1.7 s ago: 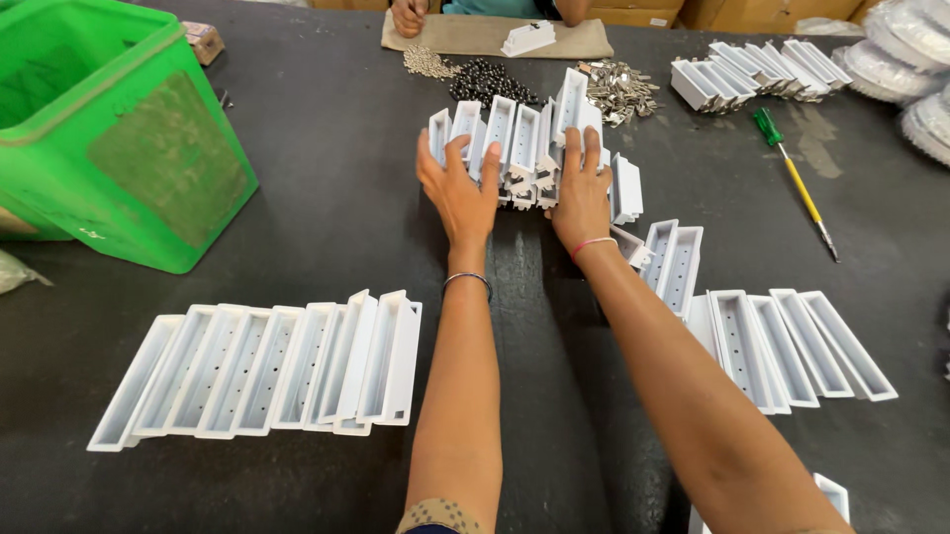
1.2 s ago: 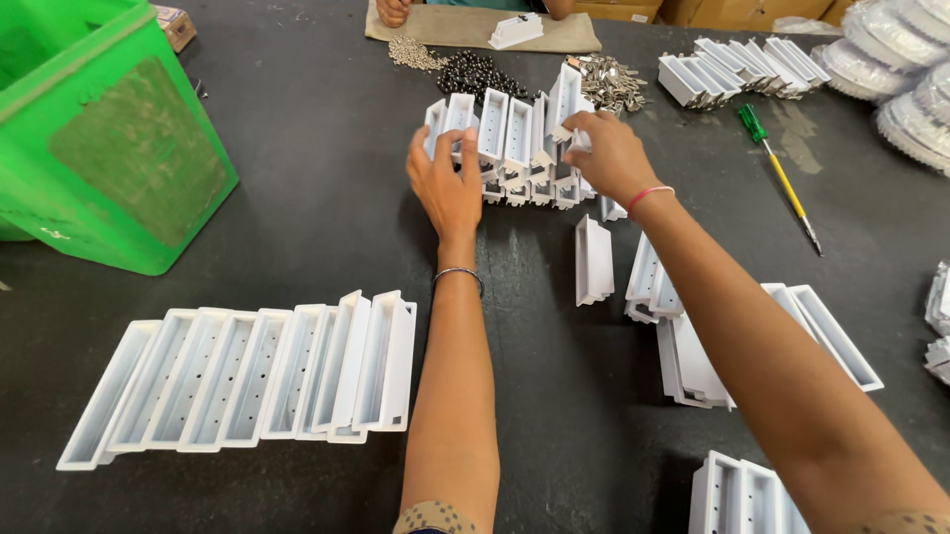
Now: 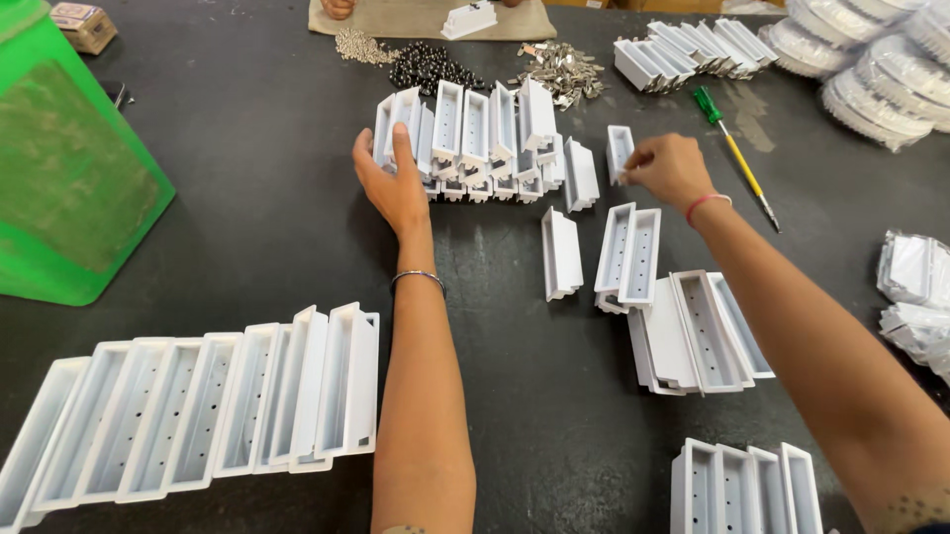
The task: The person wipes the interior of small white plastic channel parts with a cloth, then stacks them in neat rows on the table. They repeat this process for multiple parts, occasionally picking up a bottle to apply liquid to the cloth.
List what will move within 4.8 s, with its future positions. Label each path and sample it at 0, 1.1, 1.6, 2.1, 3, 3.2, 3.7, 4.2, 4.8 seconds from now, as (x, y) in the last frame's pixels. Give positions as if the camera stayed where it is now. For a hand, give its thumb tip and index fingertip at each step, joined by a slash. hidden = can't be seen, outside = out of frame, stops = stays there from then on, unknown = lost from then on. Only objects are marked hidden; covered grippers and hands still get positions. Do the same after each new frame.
small white plastic channel: (620, 154) (578, 150) stops
small white plastic channel: (536, 113) (536, 113) (543, 89) (652, 158) (616, 161) (616, 161) (616, 161) (613, 155) (607, 153)
small white plastic channel: hidden hidden hidden (553, 156) (619, 109) (682, 153) (645, 154) (647, 142) (649, 143)
right hand: (614, 173)/(620, 160) (565, 121)/(554, 106) (557, 118)/(561, 108) (655, 187)/(662, 173) (617, 146)/(630, 135) (680, 172)/(687, 163) (650, 190)/(648, 174) (631, 187)/(624, 167) (632, 169)/(632, 150)

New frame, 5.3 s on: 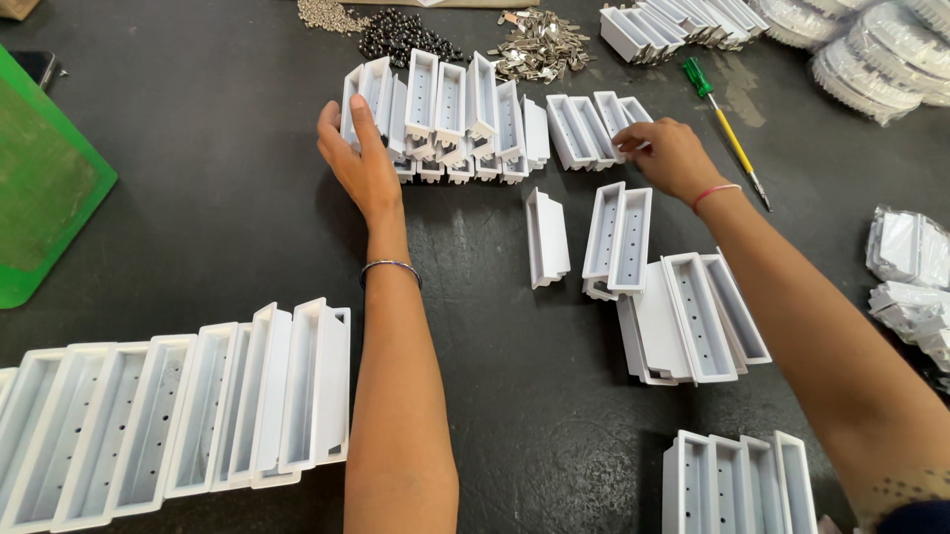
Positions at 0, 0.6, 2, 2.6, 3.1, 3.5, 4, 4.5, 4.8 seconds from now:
small white plastic channel: (631, 239) (631, 239) (631, 239) (631, 239) (639, 257) (650, 239) stops
right hand: (630, 151)/(611, 140) (612, 169)/(586, 151) (580, 164)/(576, 154) (532, 176)/(530, 139) (549, 166)/(548, 158) (551, 155)/(555, 145) (644, 161)/(642, 132) (634, 138)/(629, 124) (605, 190)/(608, 189)

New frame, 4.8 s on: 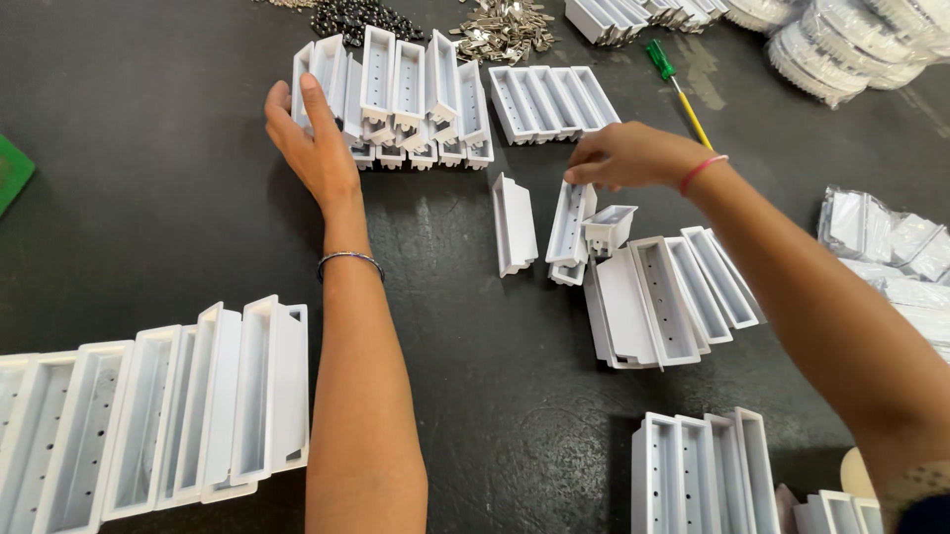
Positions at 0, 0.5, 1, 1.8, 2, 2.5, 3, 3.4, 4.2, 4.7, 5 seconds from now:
small white plastic channel: (570, 218) (606, 183) (666, 116) (612, 97) stops
small white plastic channel: (609, 228) (609, 228) (609, 228) (609, 228) (609, 228) (609, 228) (609, 228) (609, 228) (572, 182) (543, 178) (543, 178)
small white plastic channel: (566, 270) (566, 270) (566, 270) (574, 217) (581, 208) (653, 109) (629, 96) stops
right hand: (571, 174)/(575, 172) (617, 160)/(608, 160) (675, 115)/(680, 116) (593, 170)/(591, 164) (607, 170)/(595, 161) (667, 114)/(664, 109) (640, 98)/(641, 102) (630, 186)/(620, 175) (595, 204)/(595, 196) (548, 221)/(550, 199) (521, 273)/(517, 261)

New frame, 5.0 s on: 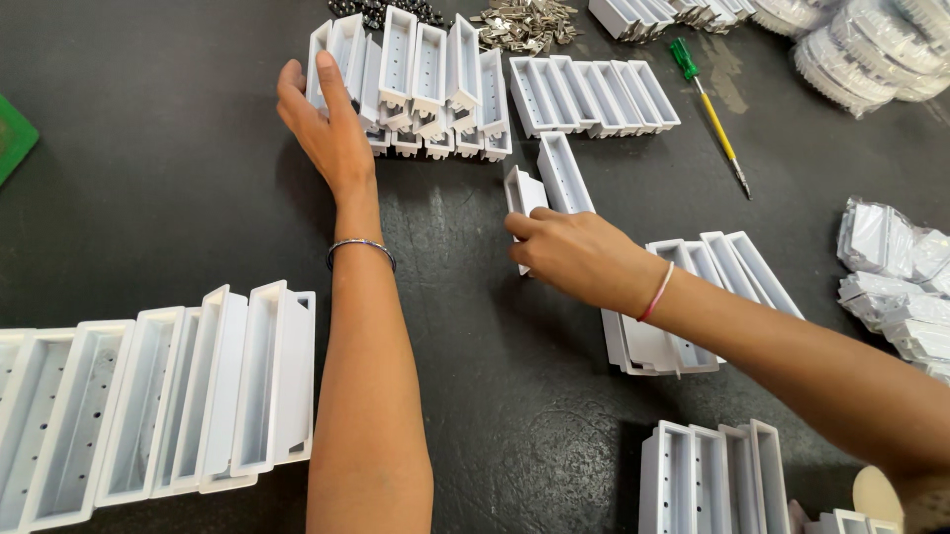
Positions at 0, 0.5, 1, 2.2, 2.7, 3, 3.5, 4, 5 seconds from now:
small white plastic channel: (525, 205) (617, 173) (585, 171) stops
pair of small white plastic channels: (335, 59) (335, 59) (335, 59) (340, 52) (311, 22) (381, 49) (487, 194) (494, 207) (521, 175)
left hand: (322, 63)/(296, 61) (317, 61)/(291, 65) (322, 59)/(296, 63) (324, 41)/(303, 39) (306, 37)/(294, 41) (366, 84)/(353, 80) (478, 200)/(467, 192) (485, 263)/(490, 211) (526, 220)/(517, 171)
right hand: (534, 271)/(530, 259) (626, 199)/(637, 186) (601, 213)/(598, 189) (415, 367)/(417, 317) (411, 368)/(416, 319) (407, 366)/(412, 319) (408, 372)/(404, 336) stops

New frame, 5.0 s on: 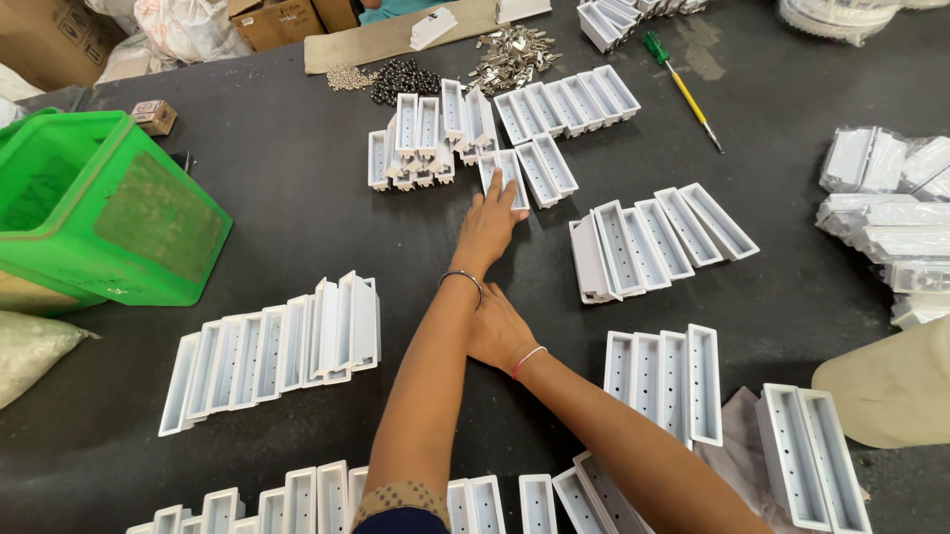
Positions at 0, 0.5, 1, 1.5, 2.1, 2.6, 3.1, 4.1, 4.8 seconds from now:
small white plastic channel: (407, 123) (407, 123) (407, 123) (371, 65) (360, 157) (371, 152) stops
left hand: (527, 213)/(514, 178) (529, 195)/(515, 167) (461, 132)/(465, 125) (389, 100)/(383, 90) (355, 179)/(360, 170) (384, 168)/(360, 149) (403, 166)/(383, 159) (465, 119)/(443, 109) (429, 118)/(433, 122)

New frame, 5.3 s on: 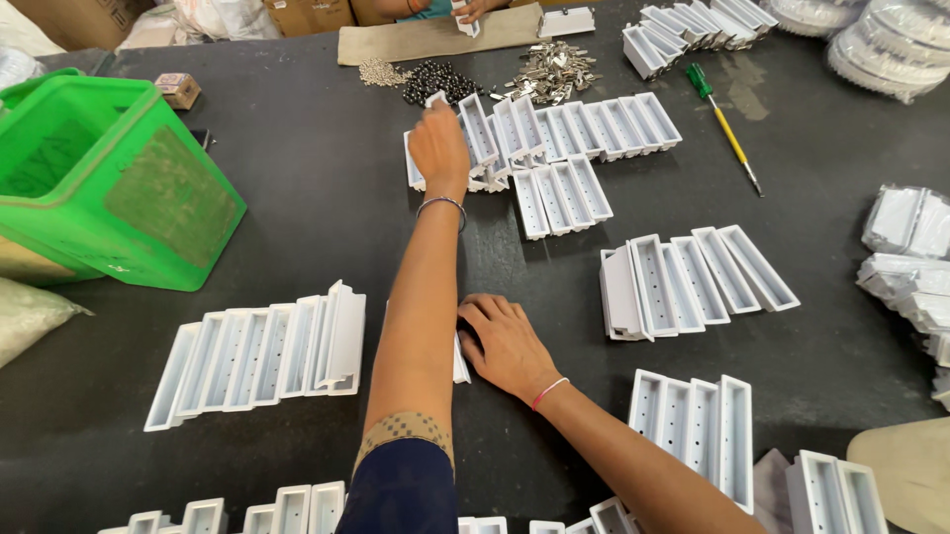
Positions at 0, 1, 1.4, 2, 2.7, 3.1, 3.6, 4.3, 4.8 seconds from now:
pair of small white plastic channels: (460, 122) (407, 87) (364, 158) (389, 157) stops
small white plastic channel: hidden hidden (448, 149) (448, 149) (446, 143) (450, 196) (496, 186) (507, 205) (507, 205)
small white plastic channel: hidden hidden (472, 146) (472, 146) (472, 146) (472, 146) (472, 146) (470, 140) (460, 173)
left hand: (442, 113)/(445, 114) (408, 103)/(403, 106) (360, 152)/(361, 154) (373, 153)/(364, 122) (457, 146)/(442, 148) (459, 194)/(443, 182) (505, 204)/(508, 200) (485, 152)/(466, 158) (459, 203)/(449, 203)

